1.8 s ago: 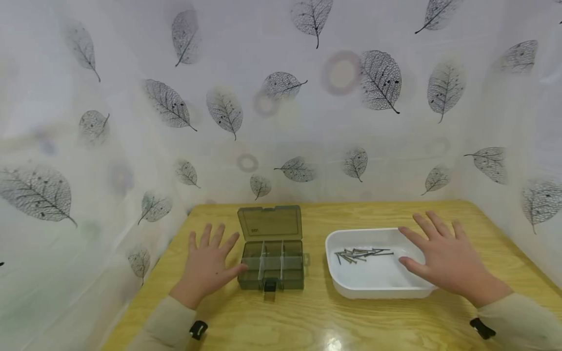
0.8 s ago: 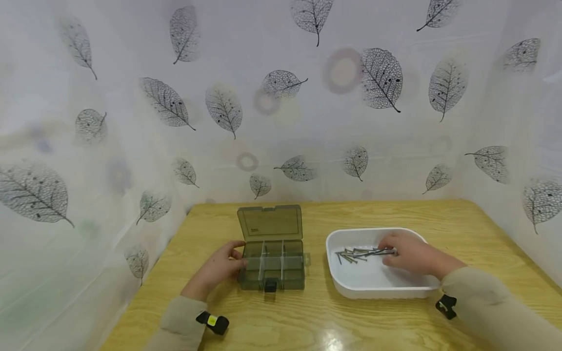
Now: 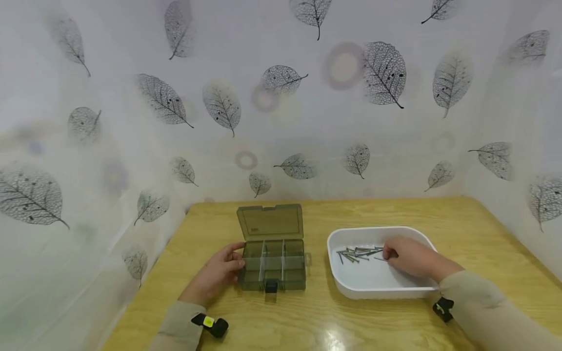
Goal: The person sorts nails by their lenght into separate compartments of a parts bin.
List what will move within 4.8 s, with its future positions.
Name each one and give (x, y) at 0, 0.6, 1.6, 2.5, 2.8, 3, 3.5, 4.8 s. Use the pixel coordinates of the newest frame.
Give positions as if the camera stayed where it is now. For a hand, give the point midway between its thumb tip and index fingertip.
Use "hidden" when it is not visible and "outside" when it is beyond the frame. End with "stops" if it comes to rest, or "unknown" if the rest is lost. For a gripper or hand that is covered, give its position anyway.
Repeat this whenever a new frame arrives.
long metal nail: (381, 258) (383, 255) (327, 252) (296, 266) (294, 275) stops
right hand: (388, 262) (386, 260) (331, 256) (297, 260) (301, 260) (308, 256) (338, 250) (381, 256)

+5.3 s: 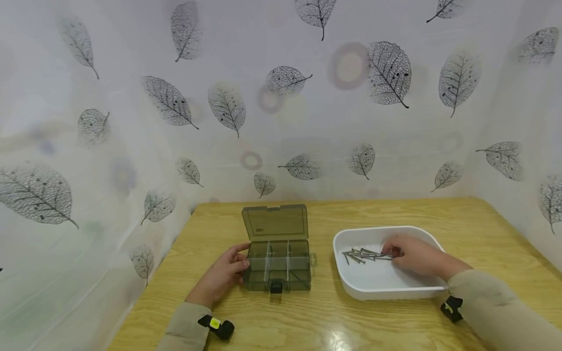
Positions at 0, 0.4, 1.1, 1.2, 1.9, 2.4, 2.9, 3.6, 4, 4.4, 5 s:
metal nail: (384, 254) (386, 258) (385, 259) (384, 257) (354, 247) (321, 243) (304, 239) hidden hidden hidden hidden
right hand: (388, 259) (390, 262) (386, 258) (385, 256) (352, 250) (320, 245) (302, 240) (311, 239) (333, 240) (363, 249) (385, 265)

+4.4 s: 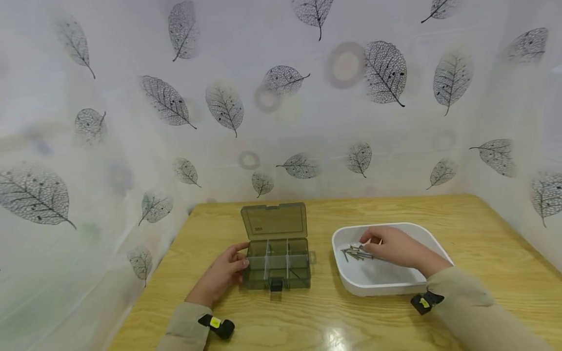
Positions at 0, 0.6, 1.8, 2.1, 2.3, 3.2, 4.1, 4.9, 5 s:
long metal nail: hidden (375, 257) (379, 258) (378, 257) (376, 256) (330, 245) hidden hidden hidden
right hand: (362, 246) (383, 262) (386, 263) (383, 262) (380, 260) (328, 247) (309, 245) (347, 246) (353, 247)

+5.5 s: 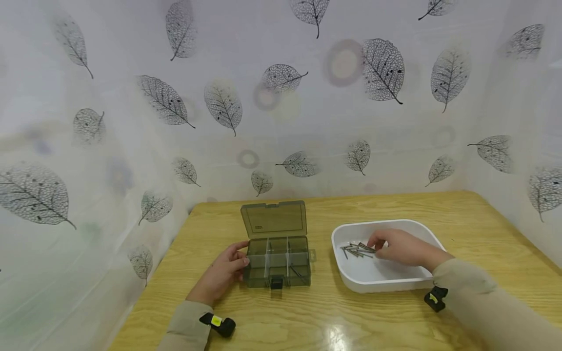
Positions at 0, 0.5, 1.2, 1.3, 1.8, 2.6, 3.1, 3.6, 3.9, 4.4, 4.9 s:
metal nail: hidden (371, 249) (370, 246) (369, 245) (367, 240) (327, 240) (304, 235) hidden hidden hidden hidden
right hand: (372, 253) (375, 255) (379, 254) (378, 252) (370, 246) (326, 243) (302, 236) (300, 231) (310, 232) (332, 238) (362, 248)

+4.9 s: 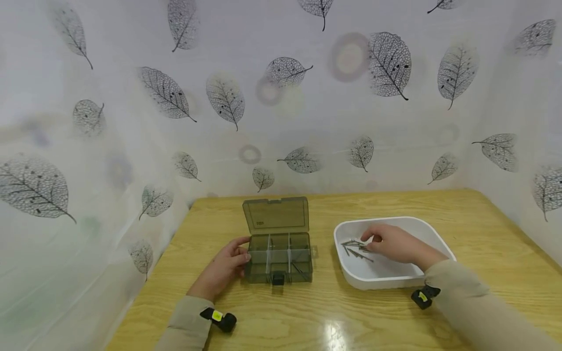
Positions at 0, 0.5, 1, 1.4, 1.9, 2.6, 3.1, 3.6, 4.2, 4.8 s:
long metal nail: hidden (371, 250) (382, 247) (371, 233) (362, 234) (333, 235) (311, 240) (303, 246) hidden hidden
right hand: (364, 246) (380, 254) (381, 253) (374, 239) (366, 239) (330, 235) (307, 238) (301, 242) (309, 239) (348, 238)

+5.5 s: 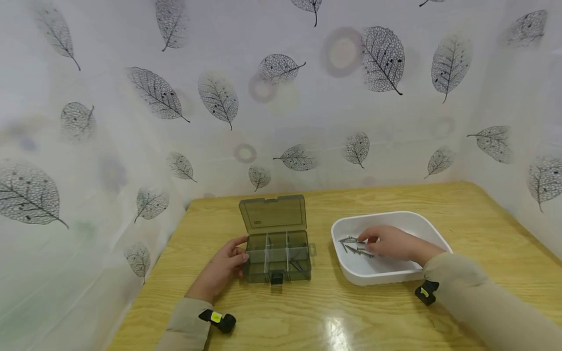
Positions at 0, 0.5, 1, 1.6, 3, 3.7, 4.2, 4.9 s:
metal nail: hidden hidden hidden (365, 251) (345, 236) (306, 229) (297, 227) hidden
right hand: (361, 247) (373, 249) (364, 248) (366, 253) (351, 240) (307, 230) (298, 229) (317, 229)

